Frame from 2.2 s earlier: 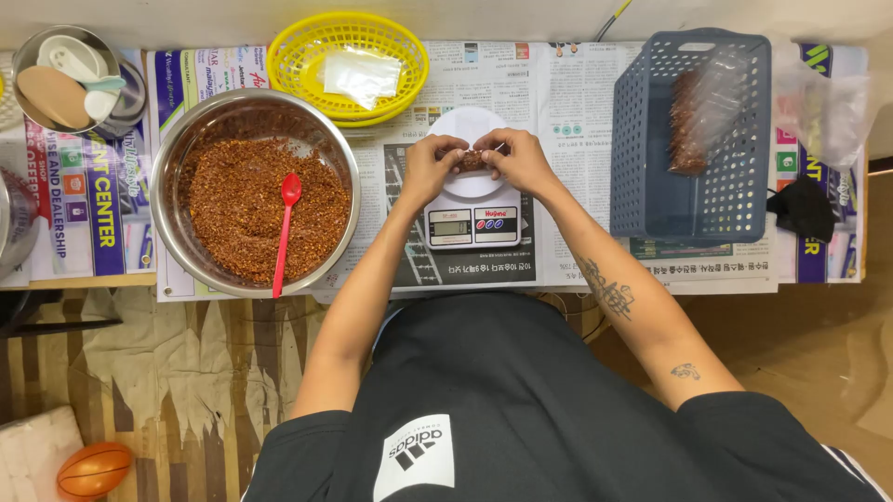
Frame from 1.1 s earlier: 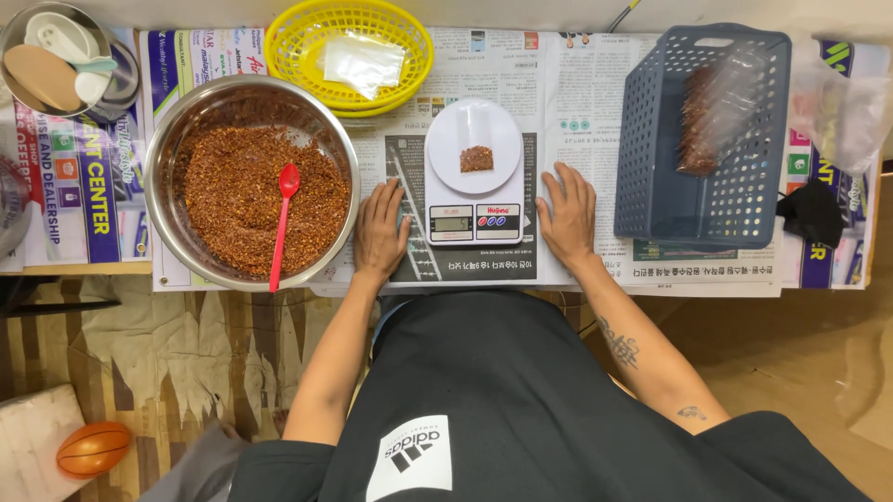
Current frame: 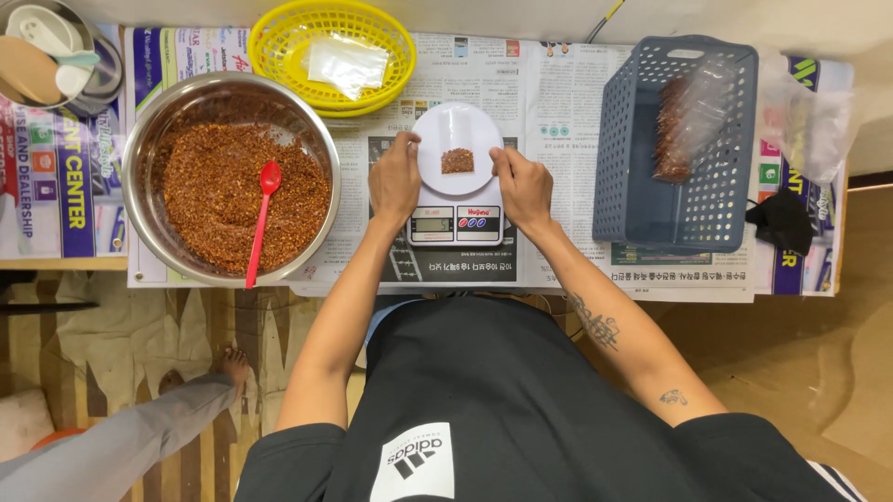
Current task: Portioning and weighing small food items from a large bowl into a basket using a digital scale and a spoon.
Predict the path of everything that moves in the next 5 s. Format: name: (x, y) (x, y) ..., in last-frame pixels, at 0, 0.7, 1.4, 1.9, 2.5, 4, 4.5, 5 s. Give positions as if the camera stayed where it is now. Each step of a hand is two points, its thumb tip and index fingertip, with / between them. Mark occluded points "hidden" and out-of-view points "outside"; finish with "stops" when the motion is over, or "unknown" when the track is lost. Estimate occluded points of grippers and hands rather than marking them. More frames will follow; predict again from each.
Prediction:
small clear bag of chili flakes: (456, 151) (464, 161) (499, 219) (639, 226) (656, 174) (672, 178) (666, 182) hidden
left hand: (412, 146)/(418, 145) (460, 152)/(457, 146) (497, 229)/(502, 216) (631, 230)/(627, 221) (659, 166)/(662, 167) (736, 81)/(680, 83) (717, 98)/(672, 95) (734, 161)/(708, 118)
right hand: (494, 149)/(497, 174) (474, 153)/(484, 128) (509, 219)/(510, 213) (645, 234)/(648, 230) (662, 167)/(651, 173) (690, 166)/(663, 174) (679, 170)/(660, 179) (704, 180)/(682, 182)

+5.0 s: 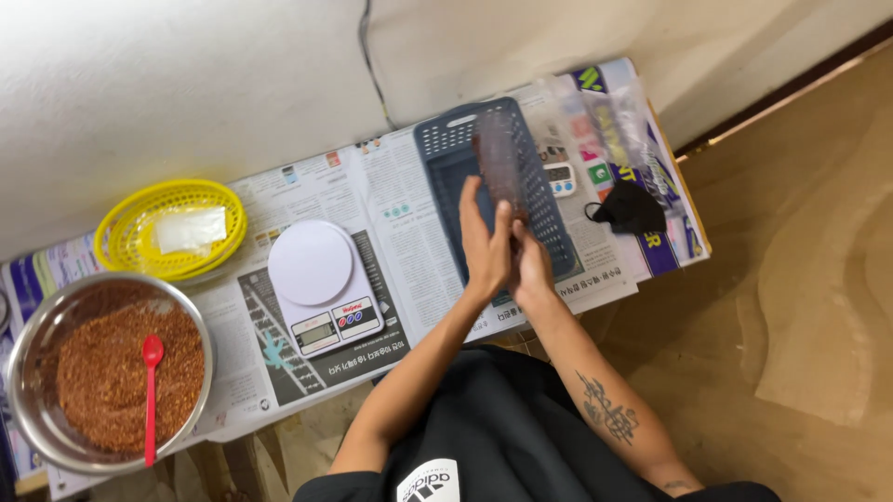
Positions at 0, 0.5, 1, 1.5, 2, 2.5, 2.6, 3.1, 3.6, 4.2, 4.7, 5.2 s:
small clear bag of chili flakes: hidden hidden hidden (176, 222) (176, 224) (154, 220) (143, 233) (117, 344) (97, 379) (101, 389) (101, 403) (102, 399)
left hand: (504, 207)/(475, 177) (391, 248)/(398, 223) (212, 338)/(191, 317) (139, 384)/(163, 389) (170, 383)/(188, 381) (155, 387)/(161, 382) (149, 381)/(152, 374) (108, 357)/(129, 344) (102, 377)/(108, 372) (105, 387)/(107, 386) (78, 401)/(94, 392) (100, 405)/(109, 395)
right hand: (512, 218)/(501, 223) (411, 230)/(399, 233) (200, 259)/(193, 253) (195, 232)/(186, 212) (197, 222)/(189, 215) (179, 220)/(178, 221) (167, 238)/(170, 245) (146, 351)/(156, 360) (209, 381)/(208, 391) (129, 391)/(126, 378) (122, 418)/(136, 409) (119, 408)/(126, 405)

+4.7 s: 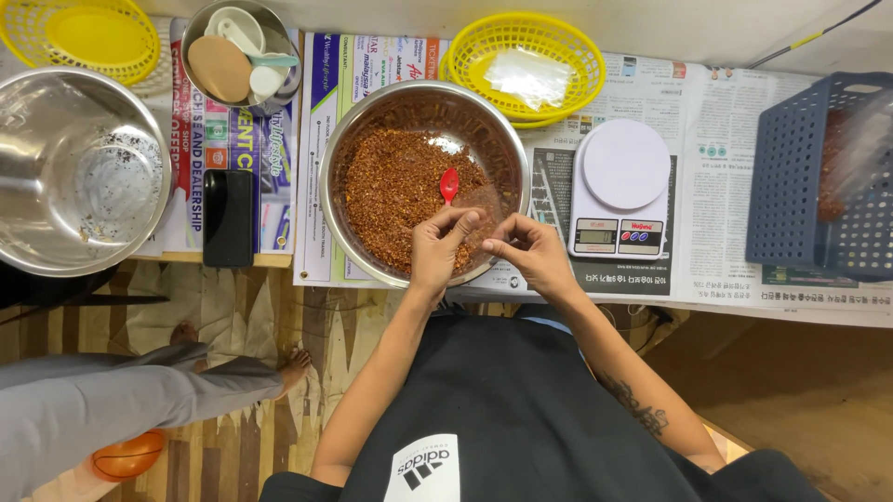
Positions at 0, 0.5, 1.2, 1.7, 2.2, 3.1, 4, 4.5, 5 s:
small clear bag of chili flakes: (477, 220) (481, 217) (397, 225) (408, 230) (416, 224) (389, 227) (380, 231) (390, 226) (387, 216)
red plastic spoon: (446, 212) (446, 212) (446, 212) (452, 219) (484, 205) (507, 165) (441, 164) (447, 172) (460, 184)
left hand: (480, 209)/(484, 207) (488, 223)/(494, 217) (407, 206)/(411, 212) (432, 224)/(413, 227) (453, 229)/(429, 203) (422, 228)/(403, 209) (413, 234)/(395, 213) (421, 232)/(405, 212) (399, 220)/(387, 205)
right hand: (482, 244)/(491, 241) (490, 233)/(492, 232) (457, 256)/(447, 249) (445, 271)/(450, 265) (519, 234)/(501, 215) (522, 188)/(520, 185) (476, 182)/(451, 170) (452, 182)/(439, 173) (478, 189)/(474, 185)

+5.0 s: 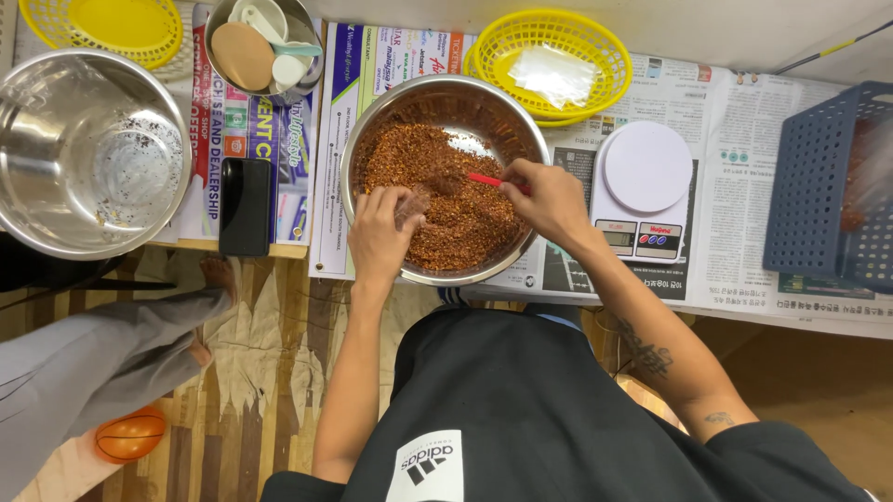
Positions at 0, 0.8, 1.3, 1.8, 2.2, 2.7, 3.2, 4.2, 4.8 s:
small clear bag of chili flakes: (410, 209) (429, 207) (410, 199) (422, 201) (468, 174) (503, 166) (490, 165) (488, 142) (733, 273)
red plastic spoon: (484, 180) (466, 198) (513, 162) (515, 158) (542, 177) (565, 181) (534, 182) (492, 187) (492, 187)
left hand: (422, 213)/(411, 198) (449, 212)/(436, 190) (409, 208)/(406, 195) (422, 213)/(419, 195) (472, 188)/(467, 164) (511, 176)/(502, 155) (503, 181)/(493, 155) (514, 136)/(516, 130) (744, 281)/(773, 270)
right hand: (504, 186)/(500, 181) (496, 202)/(490, 198) (523, 168)/(521, 170) (531, 170)/(529, 163) (569, 193)/(566, 183) (602, 190)/(604, 192) (574, 182)/(570, 185) (564, 209)/(569, 198) (696, 260)/(707, 244)

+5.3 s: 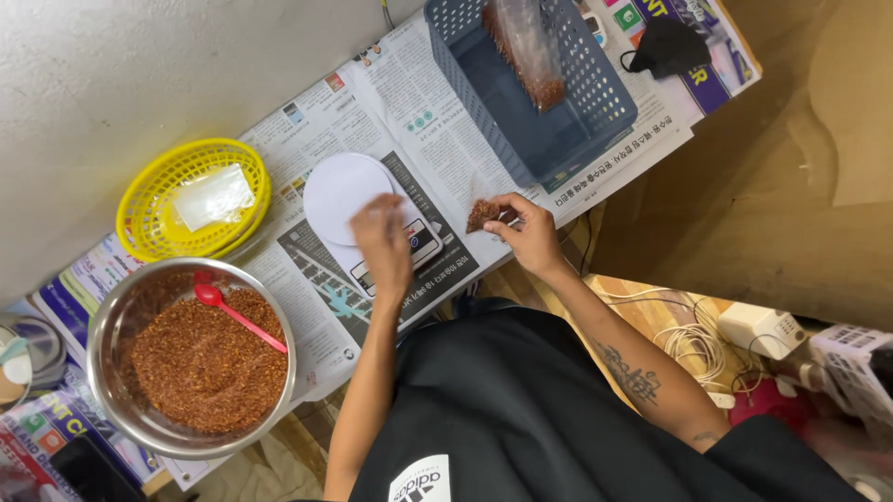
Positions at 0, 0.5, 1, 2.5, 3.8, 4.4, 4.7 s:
small clear bag of chili flakes: (484, 212) (435, 215) (429, 211) (377, 203) (373, 201) (380, 200) (379, 206)
white digital kitchen scale: (367, 220) (371, 224) (386, 219) (380, 224) stops
left hand: (395, 210)/(405, 207) (341, 223)/(302, 220) (358, 225)/(321, 197) (379, 200)/(368, 197) (375, 200)/(372, 183) (374, 197)/(374, 192) (377, 208)/(376, 199)
right hand: (485, 226)/(491, 207) (434, 228)/(427, 210) (428, 222)/(432, 211) (383, 202)/(386, 194) stops

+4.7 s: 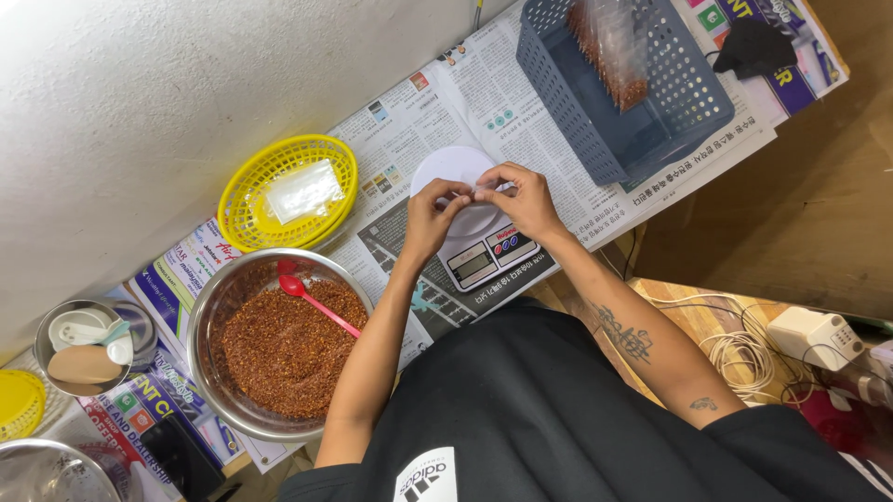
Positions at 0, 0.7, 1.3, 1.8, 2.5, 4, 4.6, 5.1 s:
left hand: (471, 197)/(471, 189) (476, 201)/(464, 180) (469, 199)/(464, 191) (474, 202)/(467, 194) (462, 187)/(469, 186) (454, 195)/(454, 189) (443, 195)/(441, 192) (442, 198)/(431, 186)

